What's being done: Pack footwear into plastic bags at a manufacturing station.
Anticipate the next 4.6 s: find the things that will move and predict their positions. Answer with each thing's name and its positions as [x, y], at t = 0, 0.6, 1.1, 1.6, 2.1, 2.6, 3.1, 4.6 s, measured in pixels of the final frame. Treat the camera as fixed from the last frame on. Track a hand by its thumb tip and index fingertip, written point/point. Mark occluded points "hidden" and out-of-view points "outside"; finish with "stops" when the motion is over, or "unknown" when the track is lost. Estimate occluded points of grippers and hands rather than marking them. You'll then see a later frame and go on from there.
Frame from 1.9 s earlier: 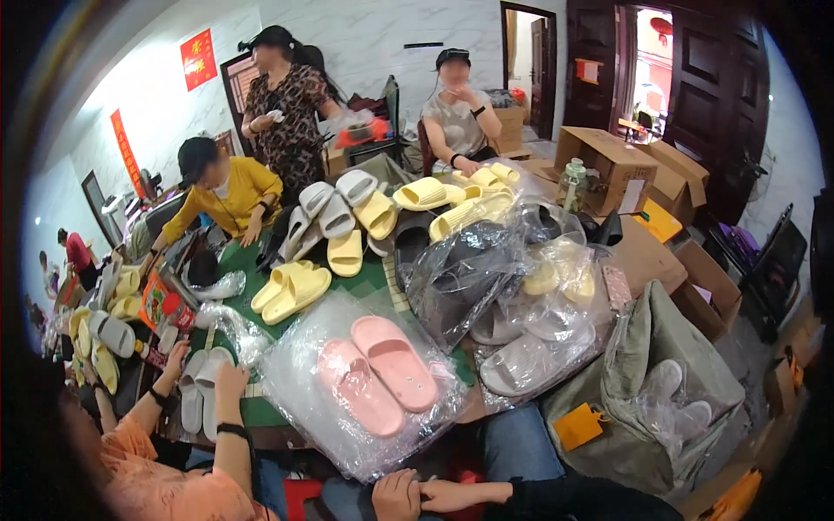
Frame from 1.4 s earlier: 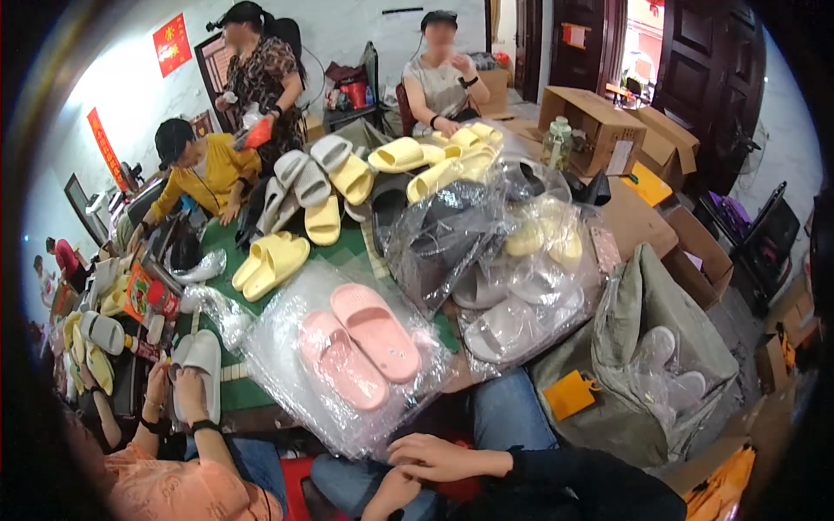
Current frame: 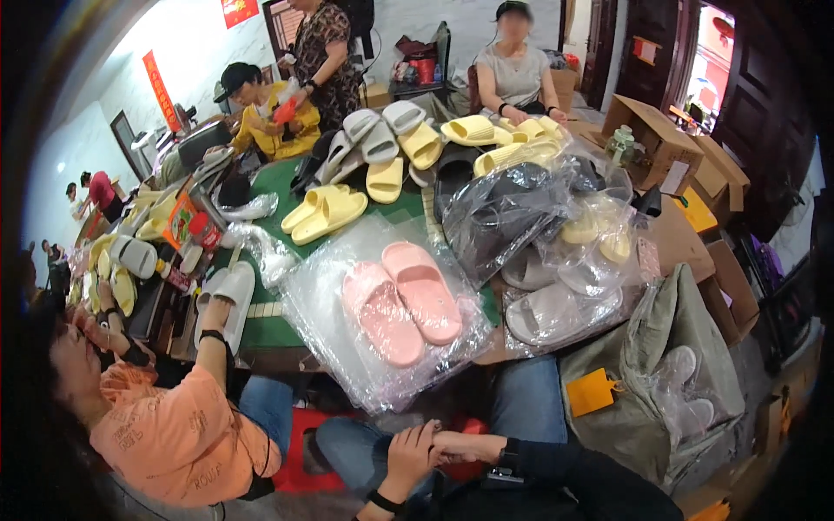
left hand: [445, 446]/[432, 422] [431, 436]/[419, 421] [392, 374]/[360, 348] [391, 381]/[367, 352] unknown
right hand: [417, 452]/[425, 455] [427, 431]/[425, 439] [449, 339]/[416, 335] [485, 328]/[436, 314] [667, 261]/[637, 208] [653, 188]/[631, 154] [631, 176]/[613, 150] [578, 126]/[566, 121]

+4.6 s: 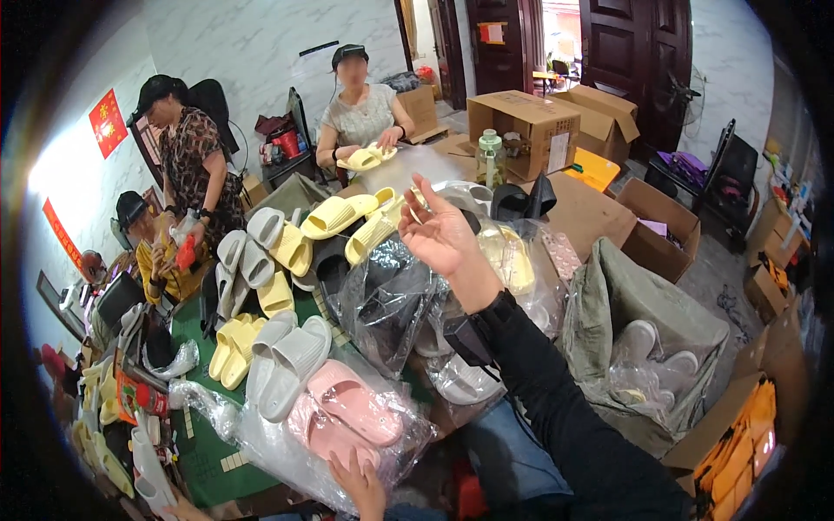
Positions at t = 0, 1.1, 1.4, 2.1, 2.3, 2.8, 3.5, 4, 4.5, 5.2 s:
left hand: [370, 463]/[354, 449] [368, 496]/[343, 479] [338, 517]/[316, 502] unknown
right hand: [427, 182]/[415, 178] [345, 434]/[343, 448] [356, 452]/[362, 467] [444, 321]/[404, 292] [431, 306]/[396, 284] [403, 501]/[411, 504] [392, 514]/outside outside [282, 493]/[253, 487] [301, 482]/[262, 486]

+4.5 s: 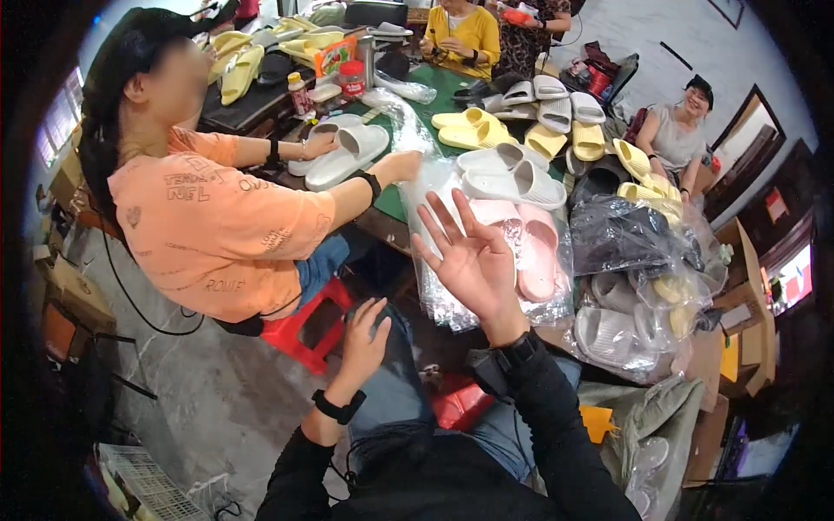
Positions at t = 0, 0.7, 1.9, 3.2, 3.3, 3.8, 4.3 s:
clear plastic bag: [530, 270] [530, 270] [530, 270] [513, 270] [511, 270] [510, 263] [513, 274]
left hand: [388, 321]/[384, 301] [413, 315]/[412, 294] [386, 280]/[465, 258] [462, 281]/[463, 285] [457, 283]/[460, 286] [476, 299]/[464, 252] [458, 303]/[442, 263]
right hand: [476, 223]/[454, 193] [528, 234]/[491, 199] [441, 354]/[446, 302] [525, 309]/[526, 300] [519, 311]/[523, 296] [490, 276]/[491, 251] [481, 298]/[474, 276]

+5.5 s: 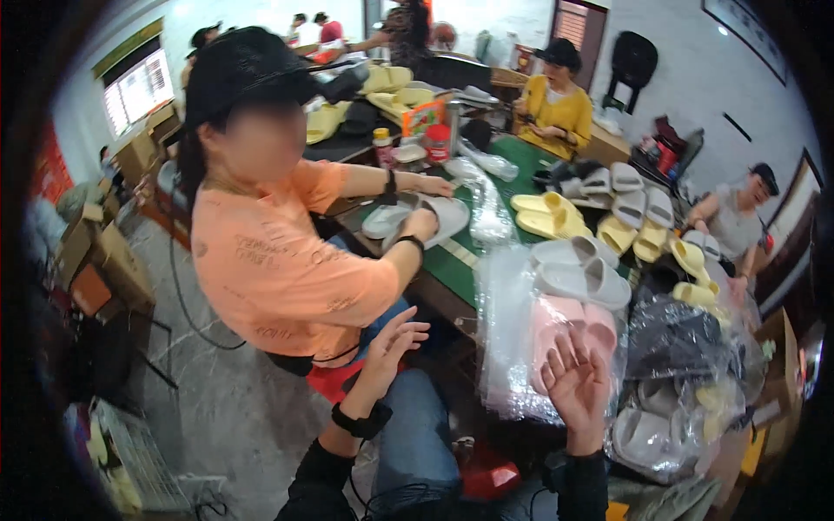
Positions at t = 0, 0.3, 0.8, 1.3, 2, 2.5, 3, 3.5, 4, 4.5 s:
left hand: [406, 332]/[407, 306] [397, 328]/[392, 297] [371, 306]/[364, 276] [407, 324]/[416, 307] [470, 439]/[477, 425] [467, 503]/[469, 488] [479, 507]/[478, 495] [541, 462]/[539, 450] [546, 361]/[544, 326] [539, 391]/[556, 357]
right hand: [597, 349]/[573, 329] [596, 345]/[576, 326] [580, 380]/[568, 366] [586, 397]/[576, 383] [543, 414]/[534, 407] [502, 431]/[496, 436] [524, 448]/[523, 457] [583, 429]/[583, 426] [548, 362]/[554, 348] [545, 336]/[562, 330]

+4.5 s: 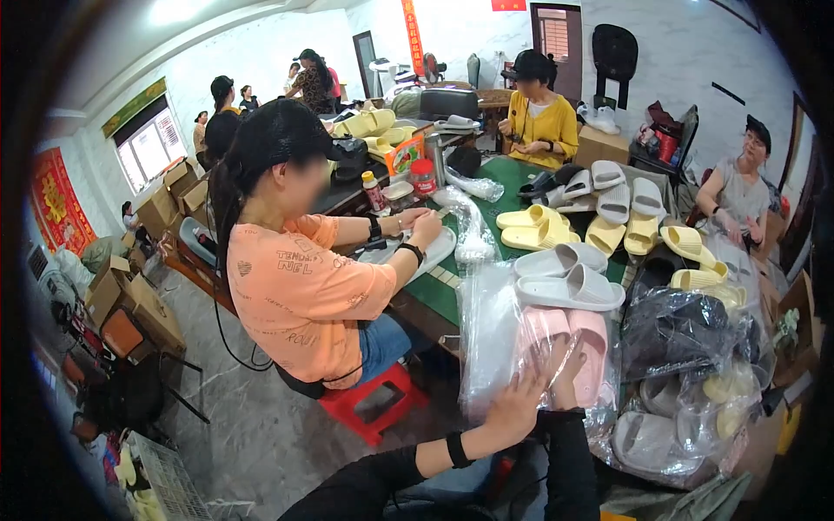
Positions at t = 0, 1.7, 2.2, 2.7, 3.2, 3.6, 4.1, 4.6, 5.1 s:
pair of pink slippers: [562, 349] [561, 356] [564, 352] [561, 352] [564, 356] [570, 362] [516, 391] [557, 429] hidden
clear plastic bag: [559, 369] [559, 376] [561, 373] [560, 371] [562, 373] [568, 376] [510, 402] [556, 440] hidden
left hand: [530, 402]/[542, 366] [506, 423]/[515, 399] [519, 415]/[530, 419] [510, 397]/[525, 399] [524, 432]/[540, 422] [519, 413]/[528, 391] [504, 406]/[517, 392] [519, 428]/[526, 412] [575, 506]/[615, 492]
right hand: [541, 348]/[560, 340] [544, 353]/[559, 343] [588, 412]/[608, 392] [515, 432]/[548, 372] [564, 403]/[559, 372] [577, 414]/[577, 388] [550, 444]/[563, 421] [578, 487]/[604, 466] unknown

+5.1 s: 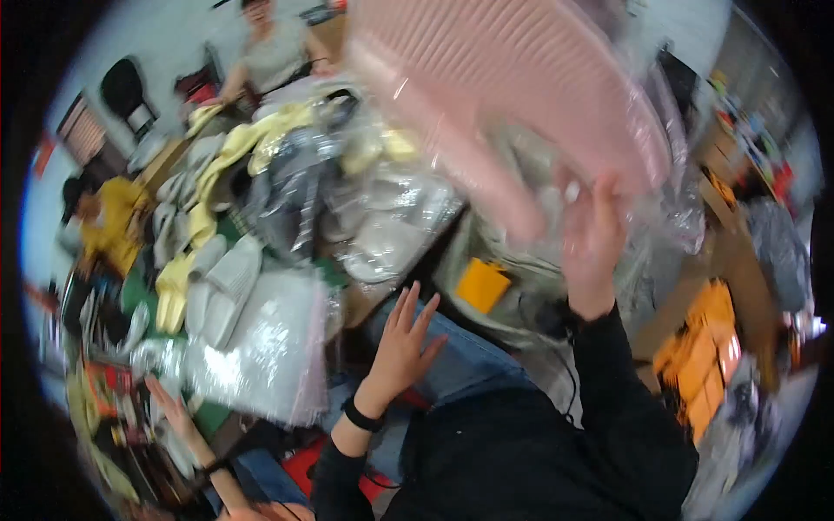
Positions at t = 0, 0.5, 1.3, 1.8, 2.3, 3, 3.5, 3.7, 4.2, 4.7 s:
pair of pink slippers: [502, 98] [616, 180] hidden hidden hidden hidden hidden hidden hidden hidden
clear plastic bag: [521, 115] [628, 189] hidden hidden hidden hidden hidden hidden hidden hidden
clear plastic bag: [261, 341] [261, 341] [261, 341] [261, 341] [261, 341] [261, 341] [241, 318] [236, 325] [281, 342] [282, 338]
left hand: [442, 338]/[437, 296] [507, 289]/[514, 275] [521, 246]/[524, 237] [522, 255]/[525, 247] [505, 265]/[512, 244] [172, 280]/[155, 286] [195, 296]/[205, 292] [184, 300]/[216, 301] [261, 349]/[263, 355] [305, 359]/[281, 337]
right hand: [606, 178]/[598, 152] [678, 211]/[669, 208] [560, 219]/[547, 217] [565, 226]/[559, 222] [530, 246]/[530, 244] [478, 281]/[470, 274] [469, 283]/[462, 275] [467, 286]/[460, 278] [458, 301]/[452, 295] [422, 297]/[411, 288]

